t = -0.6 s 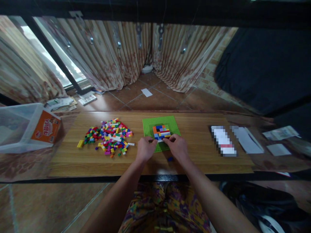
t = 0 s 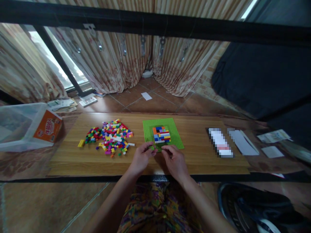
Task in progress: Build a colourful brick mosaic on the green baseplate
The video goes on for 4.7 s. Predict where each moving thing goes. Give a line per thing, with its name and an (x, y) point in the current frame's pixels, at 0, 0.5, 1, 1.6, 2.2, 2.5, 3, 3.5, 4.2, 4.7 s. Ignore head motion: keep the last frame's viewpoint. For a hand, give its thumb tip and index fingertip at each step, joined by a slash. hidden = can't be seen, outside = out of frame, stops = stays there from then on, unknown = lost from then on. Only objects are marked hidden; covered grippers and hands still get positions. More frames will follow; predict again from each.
left hand: (154, 149)/(154, 144) (153, 153)/(153, 147) stops
right hand: (164, 151)/(161, 149) (172, 161)/(167, 158) (170, 157)/(168, 157) (159, 138)/(157, 138) stops

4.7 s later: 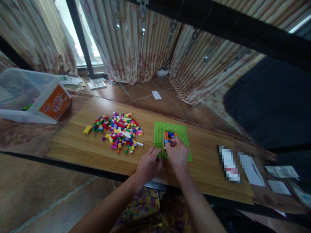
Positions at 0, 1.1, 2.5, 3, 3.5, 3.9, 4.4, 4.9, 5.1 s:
blue brick: (176, 163) (176, 163) (175, 161) (174, 162) (176, 164) (172, 145) (168, 142) stops
left hand: (160, 160)/(163, 153) (167, 139)/(163, 136) unknown
right hand: (171, 142)/(169, 143) (186, 141)/(186, 140) (182, 165)/(180, 158) (176, 166)/(174, 160) (178, 167)/(172, 164) (172, 149)/(170, 144) (169, 145)/(166, 141) (173, 139)/(173, 136) (170, 139)/(172, 135)

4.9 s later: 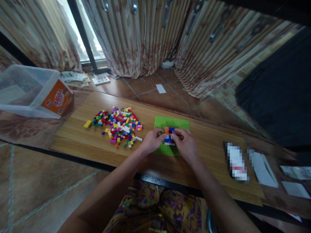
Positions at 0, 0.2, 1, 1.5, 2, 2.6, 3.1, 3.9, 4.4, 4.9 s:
lime green brick: hidden hidden (159, 150) (167, 168) (174, 163) (181, 150) (179, 155) (182, 143) (180, 142) (180, 141)
left hand: (165, 135)/(164, 134) (165, 134)/(164, 135) (162, 154)/(164, 145) (167, 170)/(169, 155) (176, 165)/(174, 159) (179, 158)/(180, 147) (179, 160)/(177, 147) (181, 161)/(178, 144) stops
right hand: (173, 134)/(173, 131) (170, 134)/(173, 130) (182, 152)/(177, 147) (169, 173)/(164, 167) (176, 166)/(172, 164) (186, 149)/(181, 143) (182, 158)/(179, 157) (183, 146)/(187, 134) (186, 140)/(186, 136) (180, 139)/(181, 138)

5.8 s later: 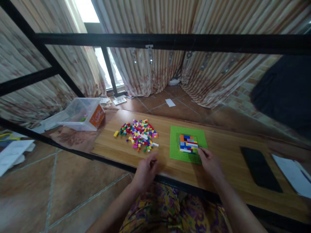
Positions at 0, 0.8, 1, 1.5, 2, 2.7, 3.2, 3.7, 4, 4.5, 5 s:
long yellow brick: (116, 133) (116, 134) (118, 133) (179, 151) (193, 145) (191, 148) (192, 149) (190, 151) stops
left hand: (157, 163)/(160, 155) (117, 136)/(114, 133) (118, 136)/(118, 136) (179, 152)/(181, 150) (191, 151)/(191, 150) (190, 151)/(191, 150) (190, 151)/(192, 149) (153, 149)/(155, 145) (148, 152)/(151, 148) (150, 150)/(152, 145) (153, 149)/(154, 145)
right hand: (198, 149)/(197, 149) (201, 155)/(199, 153) (202, 154)/(198, 152) (204, 154)/(198, 151) (205, 153)/(199, 150) (194, 147)/(196, 148) (194, 147)/(195, 148) (201, 151)/(197, 149) (199, 152)/(197, 150) stops

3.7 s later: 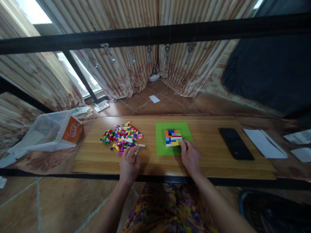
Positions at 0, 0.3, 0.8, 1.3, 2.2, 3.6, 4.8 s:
small yellow brick: hidden hidden hidden hidden hidden (135, 146) (140, 141)
left hand: (138, 153)/(140, 147) (134, 157)/(136, 151) (136, 153)/(138, 148) (139, 152)/(140, 147) (137, 147)/(140, 144) (139, 146)/(137, 145) (144, 143)/(144, 143)

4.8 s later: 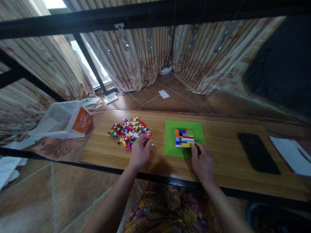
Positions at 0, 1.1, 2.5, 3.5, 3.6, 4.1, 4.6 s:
small yellow brick: (149, 138) (177, 139) (177, 141) stops
left hand: (153, 141)/(152, 140) (177, 140)/(178, 139) (177, 141)/(177, 142) (176, 144)/(177, 144) stops

